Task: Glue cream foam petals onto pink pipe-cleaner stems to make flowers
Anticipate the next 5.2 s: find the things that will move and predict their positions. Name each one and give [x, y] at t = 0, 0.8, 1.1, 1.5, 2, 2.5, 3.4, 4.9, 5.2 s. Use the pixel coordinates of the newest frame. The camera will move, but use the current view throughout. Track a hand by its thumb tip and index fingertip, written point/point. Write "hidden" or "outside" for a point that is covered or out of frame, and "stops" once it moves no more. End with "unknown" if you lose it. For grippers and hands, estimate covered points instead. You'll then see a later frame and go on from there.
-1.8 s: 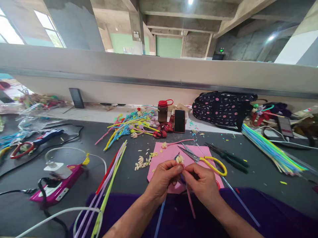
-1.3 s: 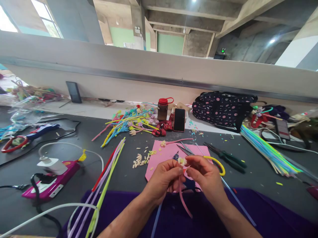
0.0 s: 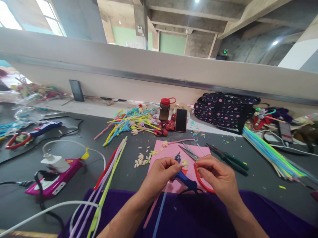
pink pipe-cleaner flower with cream petals: [184, 163] [186, 174] [183, 175] [183, 175] [185, 177] [186, 180] [187, 174] [190, 178] [188, 173]
left hand: [184, 166]/[179, 173] [183, 174]/[183, 181] [182, 175]/[182, 181] [181, 175]/[183, 181] [180, 177]/[182, 180] [181, 177]/[180, 184] [182, 172]/[182, 178] [187, 176]/[181, 181] [186, 172]/[181, 179]
right hand: [199, 169]/[197, 168] [191, 175]/[187, 176] [190, 176]/[185, 176] [190, 175]/[187, 178] [189, 175]/[190, 180] [191, 176]/[192, 181] [197, 163]/[193, 166] [191, 188]/[189, 180] [191, 190]/[183, 163]

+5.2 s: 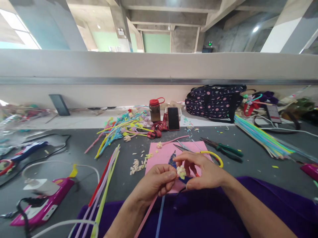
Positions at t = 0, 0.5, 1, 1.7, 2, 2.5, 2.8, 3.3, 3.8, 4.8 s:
pink pipe-cleaner flower with cream petals: [181, 173] [180, 172] [180, 170] [180, 171] [178, 166] [183, 174] stops
left hand: [178, 172]/[175, 180] [178, 172]/[176, 180] [177, 171]/[177, 179] [178, 172]/[178, 177] [177, 170]/[175, 175] [180, 175]/[180, 185] [179, 175]/[180, 183] [180, 174]/[179, 182] [179, 172]/[176, 177] [180, 173]/[178, 179]
right hand: [186, 189]/[175, 164] [184, 195]/[174, 168] [182, 187]/[175, 162] [182, 175]/[178, 169] [187, 174]/[178, 154] [181, 189]/[174, 171] [181, 184]/[176, 173] [181, 181]/[177, 175] [183, 188]/[175, 159] [182, 180]/[181, 173]

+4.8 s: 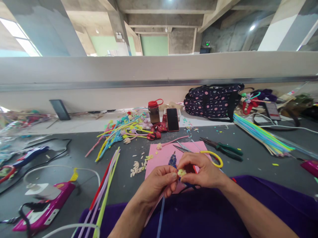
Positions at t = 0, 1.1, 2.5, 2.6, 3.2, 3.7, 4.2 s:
pink pipe-cleaner flower with cream petals: [181, 173] [181, 173] [167, 163] [167, 163] [161, 158] [155, 156] [158, 158]
scissors with red and yellow handles: [197, 154] [197, 154] [197, 154] [197, 154] [195, 158] [199, 156] [183, 170]
left hand: [179, 173]/[177, 180] [179, 173]/[178, 181] [168, 166]/[167, 171] [168, 165]/[168, 171] [162, 162]/[162, 165] [157, 159]/[160, 164] [162, 161]/[166, 164]
right hand: [181, 180]/[180, 174] [181, 181]/[176, 171] [180, 166]/[181, 170] [181, 164]/[183, 169] [204, 167]/[200, 156] [204, 161]/[202, 146] [187, 182]/[183, 161]

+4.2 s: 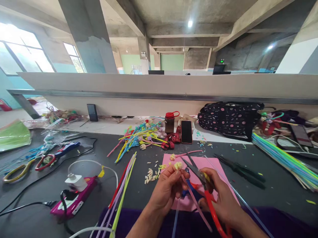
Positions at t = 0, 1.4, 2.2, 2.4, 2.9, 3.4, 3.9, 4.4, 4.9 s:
pink pipe-cleaner flower with cream petals: [178, 167] [185, 174] [184, 174] [183, 174] [183, 172] [179, 172] stops
scissors with red and yellow handles: [204, 183] [208, 187] [209, 189] [209, 189] [209, 190] [208, 189] stops
left hand: [182, 170]/[185, 175] [189, 175]/[190, 179] [188, 176]/[189, 179] [187, 176]/[188, 180] [188, 174]/[188, 180] [185, 173]/[185, 177] stops
right hand: [204, 198]/[201, 175] [202, 205]/[202, 179] [201, 207]/[202, 180] [201, 206]/[202, 180] [202, 207]/[203, 183] [201, 208]/[203, 182] [201, 205]/[203, 180] [200, 207]/[203, 182] [200, 209]/[203, 181]

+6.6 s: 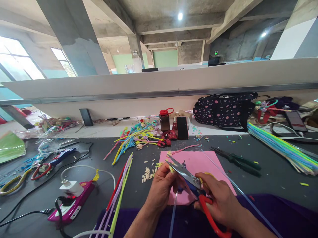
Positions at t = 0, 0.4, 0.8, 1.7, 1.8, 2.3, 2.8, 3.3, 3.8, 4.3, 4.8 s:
pink pipe-cleaner flower with cream petals: [172, 170] [172, 168] [171, 169] [172, 172] [173, 171] [173, 170] [174, 170] [173, 173] [173, 172] [173, 170] [169, 164]
left hand: [177, 170]/[177, 174] [176, 168]/[176, 173] [175, 170]/[176, 172] [175, 172]/[175, 176] [175, 172]/[175, 176] [173, 172]/[175, 175] [175, 172]/[176, 174] [176, 173]/[176, 176] [176, 173]/[176, 176] [176, 170]/[176, 175] [171, 167]/[173, 172]
right hand: [195, 202]/[196, 178] [196, 201]/[196, 175] [197, 202]/[196, 176] [201, 206]/[193, 182] [201, 206]/[194, 181] [201, 206]/[195, 179] [199, 205]/[195, 179] [195, 207]/[195, 179] [196, 206]/[196, 175] [201, 202]/[195, 179] [201, 200]/[195, 177]

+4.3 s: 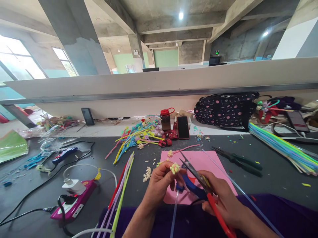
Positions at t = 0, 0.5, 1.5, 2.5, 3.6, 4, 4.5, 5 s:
pink pipe-cleaner flower with cream petals: [174, 169] [170, 163] [174, 166] [174, 167] [178, 167] stops

